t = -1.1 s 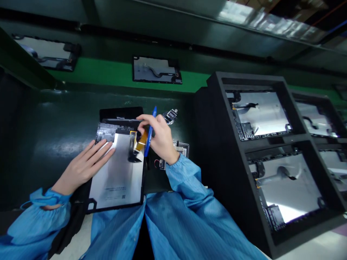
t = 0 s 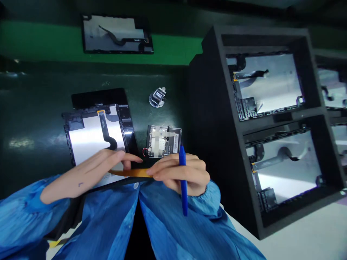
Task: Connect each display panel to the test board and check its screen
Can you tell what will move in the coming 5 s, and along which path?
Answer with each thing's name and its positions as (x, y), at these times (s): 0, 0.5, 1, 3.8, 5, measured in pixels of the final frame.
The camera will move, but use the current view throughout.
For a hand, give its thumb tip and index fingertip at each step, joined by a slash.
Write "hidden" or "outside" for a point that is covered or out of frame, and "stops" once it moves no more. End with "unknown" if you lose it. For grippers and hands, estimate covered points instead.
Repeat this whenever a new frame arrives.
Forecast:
blue pen: (183, 181) (197, 185) (172, 165) (169, 138) (163, 134)
orange flex cable: (133, 173) (139, 166) (138, 159) hidden (137, 142)
left hand: (119, 154)/(138, 158) (119, 153)/(123, 155) (146, 166)/(151, 159) (148, 138)/(140, 144) (103, 190)/(101, 165)
right hand: (158, 179)/(152, 181) (164, 188)/(168, 181) (148, 166)/(150, 150) (157, 137)/(160, 132) (153, 137)/(157, 133)

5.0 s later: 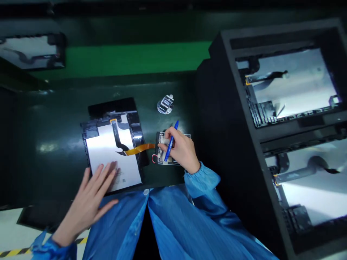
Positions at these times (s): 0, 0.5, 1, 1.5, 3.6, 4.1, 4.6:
tablet display panel: (113, 154) (111, 170) (109, 186) (119, 197) (130, 177) (123, 166) (126, 163)
blue pen: (171, 141) (196, 169) (186, 148) (157, 209) (188, 163) (212, 221) (194, 209)
clear protective film: hidden hidden hidden hidden (122, 179) (119, 211) (119, 200)
right hand: (161, 143)/(165, 139) (175, 150)/(176, 150) (180, 140)/(177, 139) (137, 211)/(132, 188) (162, 142)/(159, 141) (176, 216)/(174, 209) (123, 226)/(136, 198)

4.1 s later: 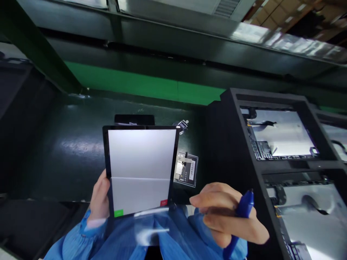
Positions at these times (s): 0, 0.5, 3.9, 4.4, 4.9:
tablet display panel: (141, 172) (145, 169) (148, 167) (143, 166) (140, 168)
blue pen: (239, 224) (224, 211) outside (197, 247) (224, 167)
clear protective film: (149, 209) (152, 198) (125, 212) (134, 197) hidden
left hand: (104, 175)/(109, 164) (112, 169)/(118, 161) (119, 163)/(123, 161) (115, 163)/(123, 158) (104, 162)/(117, 159)
right hand: (208, 216)/(199, 215) (160, 220)/(166, 199) outside outside/(163, 238) (204, 146)/(212, 134)

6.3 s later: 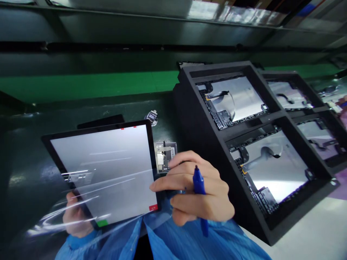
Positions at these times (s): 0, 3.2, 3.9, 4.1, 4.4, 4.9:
tablet display panel: hidden (115, 172) (105, 169) (96, 165) (102, 165) (111, 165)
blue pen: (201, 199) (173, 199) (178, 163) (175, 160) (173, 156) (172, 164)
right hand: (172, 218)/(174, 204) (109, 212)/(107, 183) (169, 152)/(164, 145) (169, 150)/(165, 148) (168, 148)/(164, 145) (158, 153)/(155, 151)

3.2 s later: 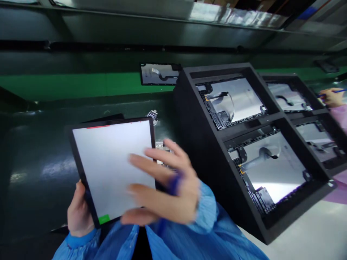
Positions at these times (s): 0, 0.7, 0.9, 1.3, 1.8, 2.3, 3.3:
tablet display panel: (115, 170) (105, 166) (96, 163) (102, 163) (111, 163) (96, 221) (103, 179)
blue pen: (171, 195) (177, 161) (175, 159) (173, 155) (171, 163) (146, 166) (148, 157)
orange flex cable: hidden hidden (143, 155) (143, 155) hidden hidden (134, 158)
left hand: (76, 180)/(88, 171) (72, 173)/(84, 165) (67, 173)/(75, 163) (69, 170)/(80, 162) (76, 170)/(87, 163) unknown
right hand: (109, 207)/(107, 178) (169, 150)/(163, 144) (169, 149)/(165, 147) (168, 147)/(163, 145) (158, 152)/(155, 149) (133, 162)/(125, 164) (128, 162)/(138, 154)

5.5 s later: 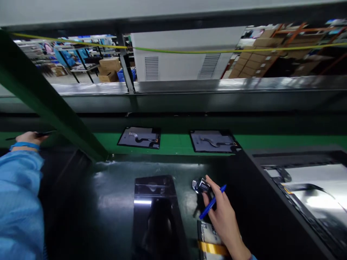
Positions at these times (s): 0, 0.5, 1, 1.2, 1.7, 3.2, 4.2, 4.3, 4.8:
tablet display panel: (158, 220) (158, 220) (158, 220) (158, 237) outside (159, 231) (165, 235) stops
blue pen: (213, 202) (214, 202) (227, 220) (227, 239) outside outside outside outside outside
orange flex cable: (213, 248) (213, 248) (213, 248) (213, 248) (209, 253) (209, 255) outside outside outside
right hand: (205, 194)/(206, 178) (204, 195)/(209, 178) (212, 207)/(213, 192) (211, 223)/(207, 208) (203, 251)/(198, 226) outside outside/(200, 259) outside/(196, 258) outside

